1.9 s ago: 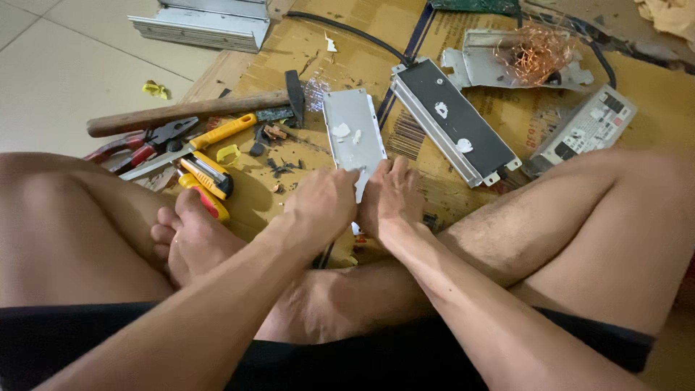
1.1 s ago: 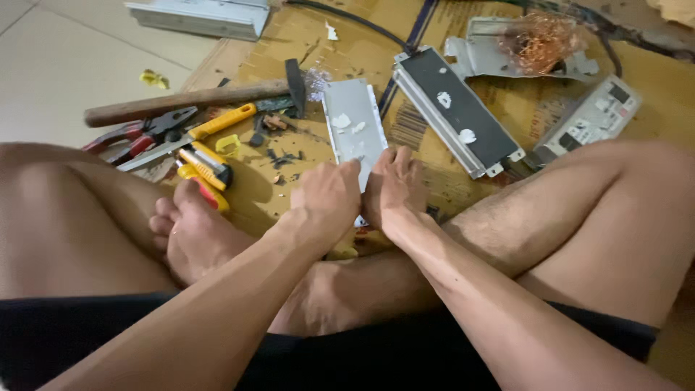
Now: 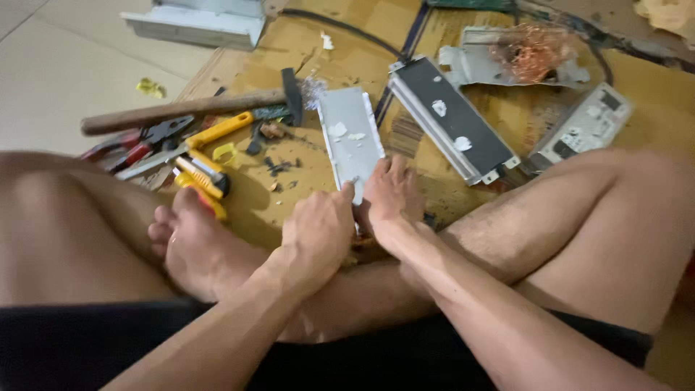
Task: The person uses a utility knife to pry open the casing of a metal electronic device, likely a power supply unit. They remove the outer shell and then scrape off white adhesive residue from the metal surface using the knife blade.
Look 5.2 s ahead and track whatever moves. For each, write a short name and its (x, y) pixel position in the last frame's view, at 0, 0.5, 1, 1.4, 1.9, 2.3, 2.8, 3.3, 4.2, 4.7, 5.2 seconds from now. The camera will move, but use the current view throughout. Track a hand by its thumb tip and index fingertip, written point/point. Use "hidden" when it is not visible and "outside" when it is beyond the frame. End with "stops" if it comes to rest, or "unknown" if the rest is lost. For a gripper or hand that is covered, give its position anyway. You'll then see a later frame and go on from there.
flat silver metal cover plate: (353, 147) (359, 143) (358, 141) (353, 142) (357, 148) (361, 148) (355, 163) (352, 162) (357, 150) (357, 143) (361, 142)
left hand: (343, 202)/(352, 197) (343, 198)/(351, 187) (339, 201)/(348, 187) (344, 193)/(344, 185) (330, 166)/(333, 167) (336, 164)/(335, 166) (325, 169)/(326, 175) (324, 178)/(328, 176) (339, 165)/(334, 164) (342, 161)/(339, 159) (344, 154)/(342, 154)
right hand: (376, 193)/(383, 175) (387, 194)/(386, 175) (380, 195)/(388, 174) (382, 192)/(388, 173) (337, 204)/(391, 166) (338, 205)/(396, 166) (328, 206)/(387, 173) (316, 243)/(350, 170) (318, 240)/(351, 168) (335, 213)/(347, 164) (322, 217)/(353, 158)

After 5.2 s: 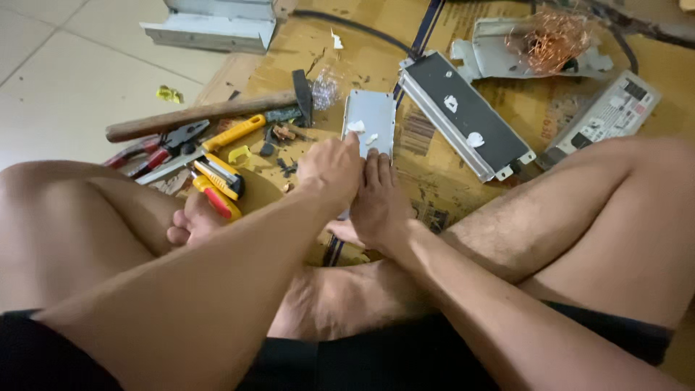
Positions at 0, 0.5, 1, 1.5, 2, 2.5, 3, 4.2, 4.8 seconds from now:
left hand: (350, 160)/(348, 160) (354, 163)/(354, 167) (356, 119)/(351, 124) (350, 158)/(350, 152) (361, 132)/(353, 138) (354, 158)/(349, 163) (350, 158)/(351, 160) (346, 152)/(349, 158) (354, 162)/(351, 159)

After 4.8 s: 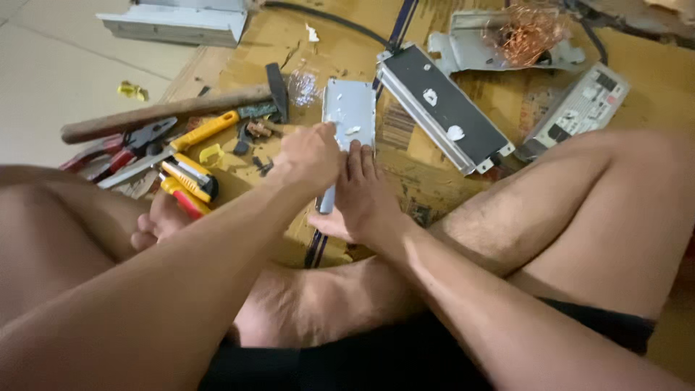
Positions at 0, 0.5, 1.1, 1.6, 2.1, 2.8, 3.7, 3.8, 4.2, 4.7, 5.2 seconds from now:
left hand: (334, 151)/(330, 148) (326, 150)/(324, 151) (326, 141)/(325, 146) (326, 143)/(325, 144) (323, 129)/(325, 131) (325, 153)/(325, 152) (329, 149)/(327, 145) (327, 145)/(326, 140) (320, 142)/(325, 148) (309, 156)/(314, 154) (250, 153)/(252, 157)
right hand: (315, 212)/(342, 150) (312, 212)/(345, 150) (305, 214)/(344, 149) (332, 216)/(341, 148) (305, 216)/(343, 149) (311, 216)/(344, 151) (316, 207)/(343, 148) (318, 203)/(344, 147) (306, 219)/(341, 152) (350, 182)/(361, 152) (369, 164)/(374, 165)

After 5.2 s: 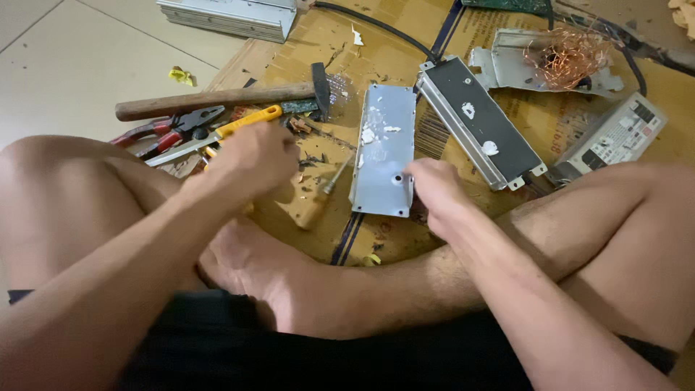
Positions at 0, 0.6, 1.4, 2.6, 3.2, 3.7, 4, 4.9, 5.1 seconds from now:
flat silver metal cover plate: (384, 150) (391, 146) (375, 96) (373, 180) (366, 176) (377, 167) (362, 149) (590, 75) (632, 81)
wooden-handled screwdriver: (324, 193) (324, 193) (324, 193) (324, 193) (324, 193) (324, 193) (324, 193) (384, 185) (373, 193)
left hand: (297, 153)/(296, 156) (301, 176)/(301, 178) (351, 146)/(345, 150) (351, 194)/(343, 199) (342, 191)/(334, 193) (329, 180)/(320, 181) (312, 152)/(302, 154) (424, 215)/(417, 201) (410, 229)/(392, 217)
right hand: (405, 174)/(408, 175) (424, 143)/(394, 157) (399, 153)/(387, 171) (368, 165)/(368, 141) (374, 178)/(361, 173) (382, 174)/(371, 167) (413, 162)/(410, 148) (597, 92)/(588, 89) (633, 95)/(617, 97)

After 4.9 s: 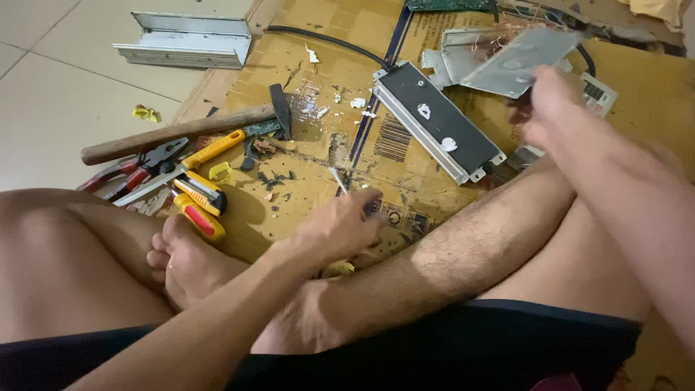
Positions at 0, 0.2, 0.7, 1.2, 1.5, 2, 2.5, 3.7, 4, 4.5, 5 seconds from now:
flat silver metal cover plate: (523, 63) (564, 64) (558, 82) stops
black-topped power supply with cable: (437, 122) (437, 122) (426, 123) (431, 134) (439, 130) (439, 130) (439, 130) (432, 133) (394, 171) (393, 175) (405, 183)
wooden-handled screwdriver: (346, 192) (338, 202) (286, 186) (268, 182) (215, 110) (234, 103) (229, 114) (281, 139) (301, 182) hidden hidden
yellow plastic scrap: (220, 172) (220, 172) (220, 172) (220, 172) (220, 172) (272, 149) (321, 128) (347, 105) stops
left hand: (384, 217)/(379, 204) (375, 232)/(359, 222) (293, 207)/(295, 201) (286, 195)/(283, 204) (240, 146)/(225, 145) (285, 146)/(276, 146) (258, 139)/(263, 141) (308, 155)/(308, 160) (307, 180)/(299, 196) (309, 169)/(307, 179) (342, 156)/(334, 154)
right hand: (533, 78)/(526, 76) (568, 77)/(556, 80) (395, 132)/(441, 99) (415, 151)/(437, 110) (383, 137)/(383, 131) (373, 168)/(375, 171) (371, 171)/(367, 172) (412, 153)/(436, 105) (394, 198)/(396, 146) (362, 207)/(386, 154) (371, 201)/(390, 153)

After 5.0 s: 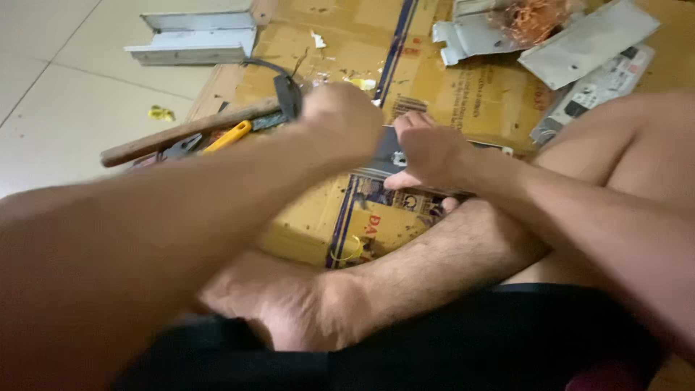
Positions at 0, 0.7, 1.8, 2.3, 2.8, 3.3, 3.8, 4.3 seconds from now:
black-topped power supply with cable: (418, 161) (411, 149) (404, 150) (406, 153) (414, 159) (410, 153) stops
wooden-handled screwdriver: hidden hidden (310, 152) (316, 144) (322, 137) (327, 131) (325, 133) (324, 136)
left hand: (350, 136)/(343, 135) (338, 123)/(335, 123) (305, 157)/(314, 150) (321, 135)/(320, 139) (356, 145)/(352, 145) (319, 132)/(327, 131) (338, 122)/(337, 122) (322, 130)/(327, 127)

